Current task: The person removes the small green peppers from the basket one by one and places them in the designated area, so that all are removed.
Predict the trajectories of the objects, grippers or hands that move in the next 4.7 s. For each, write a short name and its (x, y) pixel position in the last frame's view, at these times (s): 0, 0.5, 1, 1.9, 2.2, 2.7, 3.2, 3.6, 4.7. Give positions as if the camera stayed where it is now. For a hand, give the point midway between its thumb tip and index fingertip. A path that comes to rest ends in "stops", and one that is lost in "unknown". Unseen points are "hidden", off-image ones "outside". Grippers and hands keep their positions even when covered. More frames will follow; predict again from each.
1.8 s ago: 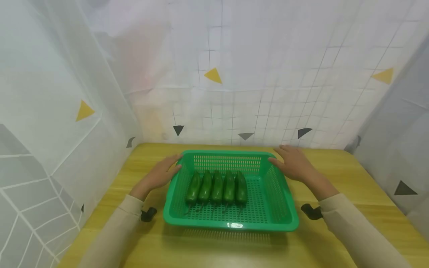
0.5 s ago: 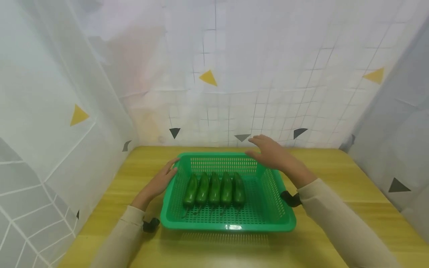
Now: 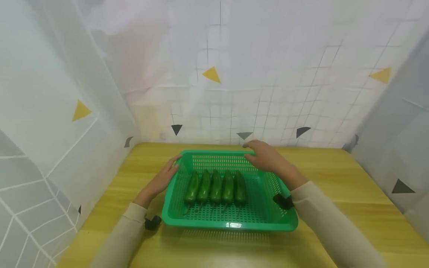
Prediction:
small green pepper: (240, 187) (240, 187) (240, 187) (240, 187) (240, 188) (241, 189) (243, 186) (244, 182) (246, 174)
right hand: (248, 151) (247, 162) (246, 166) (245, 177) (246, 180) (244, 179) (246, 175) (246, 171) (248, 162)

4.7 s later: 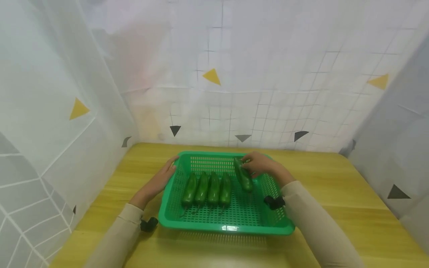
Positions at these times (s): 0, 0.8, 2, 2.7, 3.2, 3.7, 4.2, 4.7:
small green pepper: (243, 176) (251, 170) (270, 164) (280, 166) (289, 168) (289, 176) (288, 186) (289, 194)
right hand: (246, 164) (254, 159) (273, 154) (281, 155) (291, 158) (292, 166) (287, 175) (285, 181)

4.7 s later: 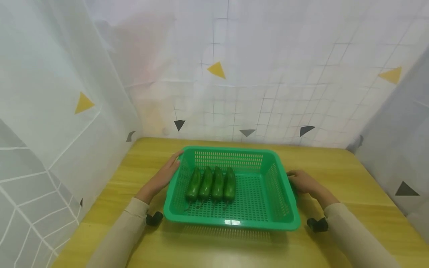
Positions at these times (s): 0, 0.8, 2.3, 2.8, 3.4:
right hand: (290, 178) (291, 167) (279, 141) (274, 136) (264, 137)

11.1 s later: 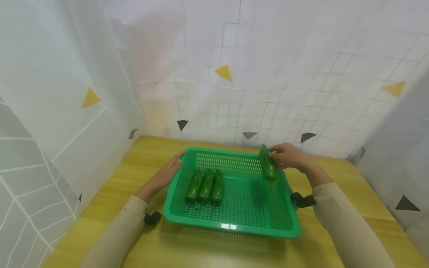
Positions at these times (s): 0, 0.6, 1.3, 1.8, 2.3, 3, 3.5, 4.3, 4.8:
small green pepper: (267, 164) (276, 165) (285, 169) (293, 172) (296, 176) (300, 186) (303, 193) (301, 197) (302, 197)
right hand: (272, 155) (281, 155) (289, 158) (294, 159) (298, 165) (303, 175) (306, 182) (305, 185) (302, 178)

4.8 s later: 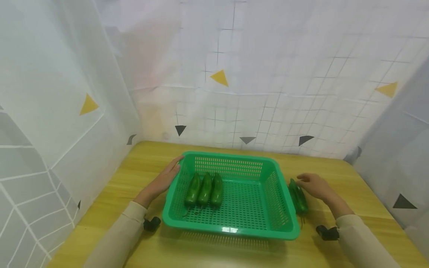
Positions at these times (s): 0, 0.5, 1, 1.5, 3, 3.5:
right hand: (301, 180) (298, 172) (294, 164) (290, 159) (269, 148) (260, 150)

